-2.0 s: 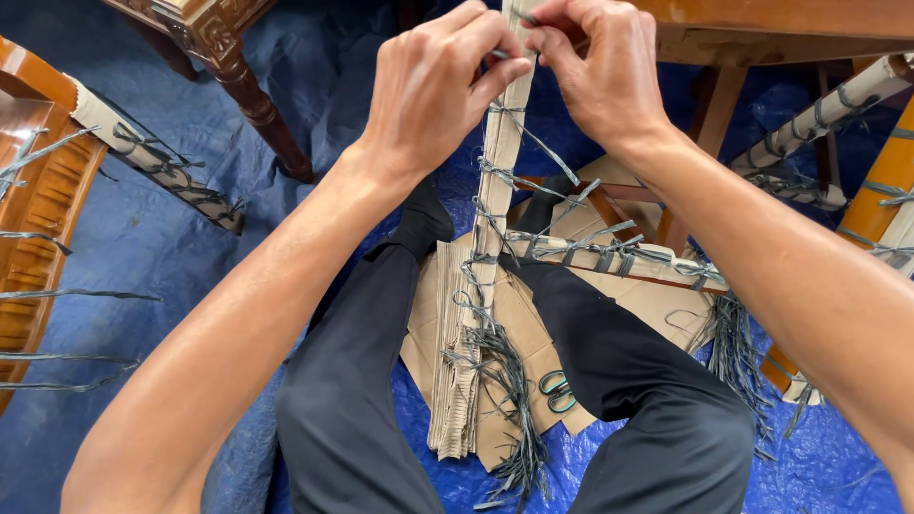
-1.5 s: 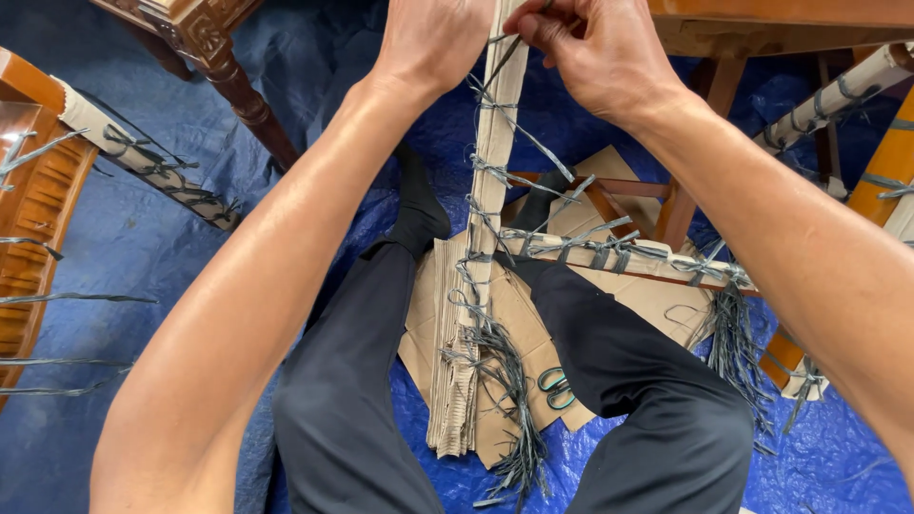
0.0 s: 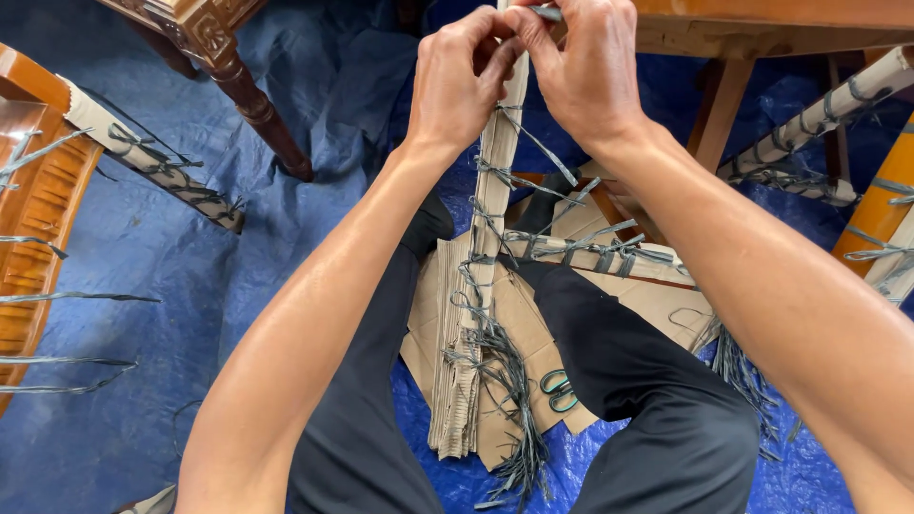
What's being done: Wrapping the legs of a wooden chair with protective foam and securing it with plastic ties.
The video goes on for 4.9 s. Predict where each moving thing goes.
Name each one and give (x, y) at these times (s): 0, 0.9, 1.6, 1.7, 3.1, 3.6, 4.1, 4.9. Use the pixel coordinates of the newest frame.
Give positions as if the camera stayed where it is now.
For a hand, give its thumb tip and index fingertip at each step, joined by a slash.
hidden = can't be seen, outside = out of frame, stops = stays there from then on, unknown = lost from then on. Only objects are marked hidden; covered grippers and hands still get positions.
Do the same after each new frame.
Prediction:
single grey plastic tie: (526, 21) (485, 36) (492, 34) (491, 36) (520, 37) (523, 38) (516, 51) (508, 78)
left hand: (519, 37)/(514, 33) (490, 30)/(488, 30) outside outside (509, 25)/(512, 19) (509, 28)/(504, 26) (496, 29)/(486, 27) (377, 327)/(346, 308)
right hand: (515, 14)/(521, 13) (495, 45)/(510, 36) (491, 28)/(493, 33) (494, 43)/(490, 30) (522, 31)/(535, 29) (526, 31)/(537, 22) (533, 64)/(548, 59) (505, 405)/(506, 400)

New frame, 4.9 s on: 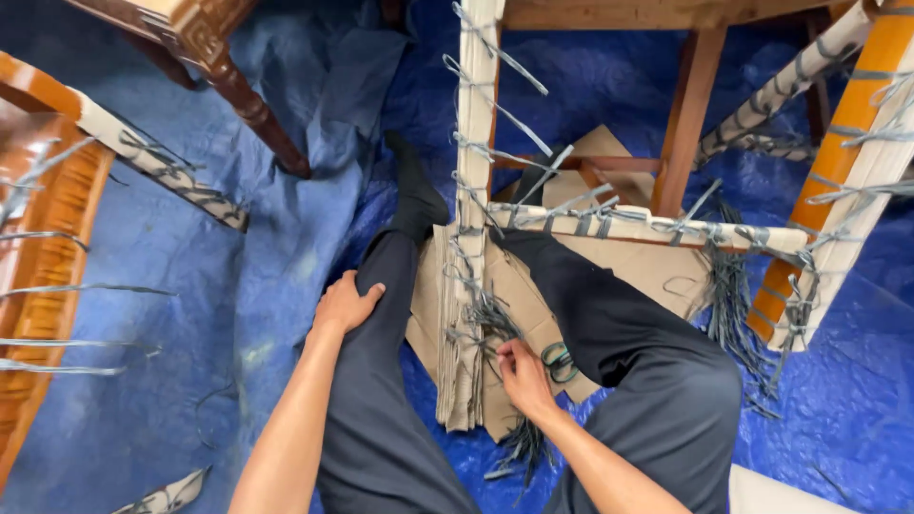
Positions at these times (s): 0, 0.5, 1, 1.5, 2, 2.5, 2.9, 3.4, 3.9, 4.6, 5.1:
bundle of grey plastic ties: (514, 374) (514, 374) (514, 374) (511, 372) (513, 368) (536, 328) (487, 349) (476, 359) (478, 364) (533, 406) outside
stack of corrugated cardboard strips: (460, 350) (460, 350) (460, 350) (460, 350) (459, 335) (472, 338) (476, 338) (479, 339) (486, 345) (531, 390) outside
left hand: (379, 292)/(351, 277) (374, 294)/(354, 276) (372, 296)/(355, 279) (394, 305)/(381, 281) (470, 367)/(433, 340) (471, 379)/(453, 359) (475, 381)/(461, 369) (475, 381)/(464, 369) (473, 374)/(464, 365) (456, 355)/(472, 357) (432, 329)/(437, 323)
right hand: (503, 361)/(504, 356) (484, 390)/(486, 388) (485, 388)/(487, 387) (505, 378)/(522, 356) (505, 385)/(528, 369) (526, 346)/(531, 343) (498, 368)/(510, 352) (492, 372)/(490, 362) (490, 362)/(512, 357) (556, 426)/(554, 397) outside

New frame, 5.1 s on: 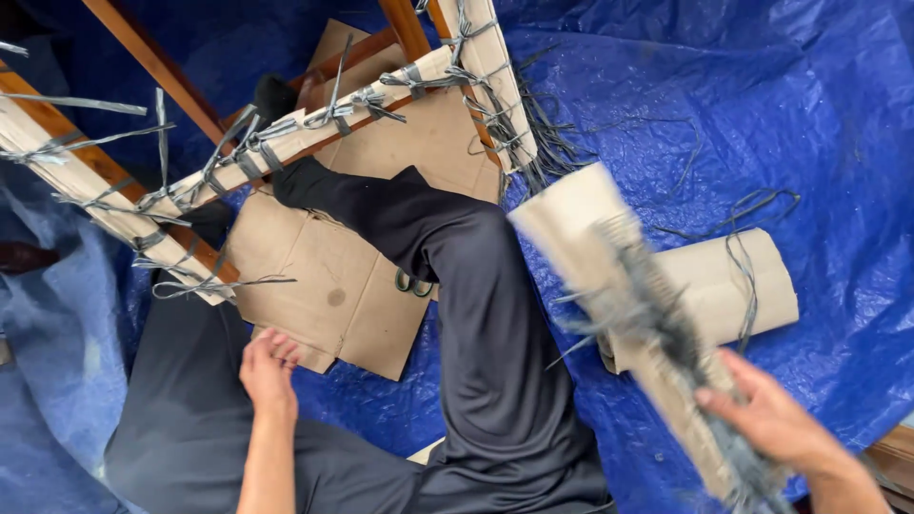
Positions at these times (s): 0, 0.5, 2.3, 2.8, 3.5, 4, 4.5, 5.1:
wooden chair with wrapped legs: (293, 121) (293, 121) outside outside outside outside (147, 35) (162, 32)
bundle of grey plastic ties: (678, 350) (684, 251) (455, 87) stops
stack of corrugated cardboard strips: (650, 328) (680, 239) (470, 83) stops
scissors with blue-black handles: (414, 281) (414, 281) (414, 281) (414, 281) (388, 240) (392, 326) (316, 312) (316, 312)
left hand: (265, 339)/(273, 329) (51, 266)/(57, 255) (141, 211)/(130, 225) (153, 221)/(139, 229) (406, 290)/(397, 262) (408, 347)/(400, 329) outside outside
right hand: (701, 392)/(718, 351) (685, 268)/(699, 263) unknown

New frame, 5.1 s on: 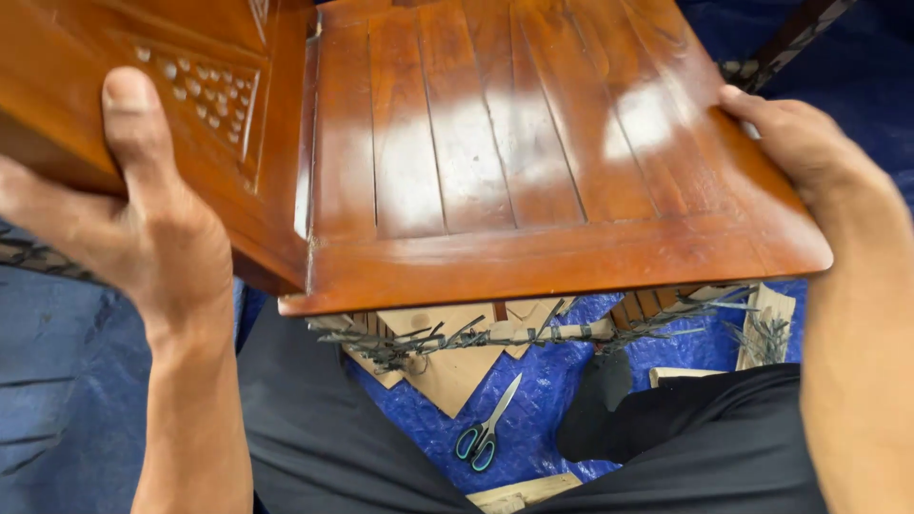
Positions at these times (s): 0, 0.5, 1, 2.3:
wooden chair with wrapped legs: (486, 164) (510, 197) (514, 177) (460, 146)
left hand: (146, 134)/(47, 110) (198, 281)/(100, 272) (259, 266)/(114, 239) (127, 125)/(16, 104)
right hand: (722, 99)/(722, 131) (746, 89)/(736, 127) (740, 89)/(724, 116) (681, 97)/(669, 128)

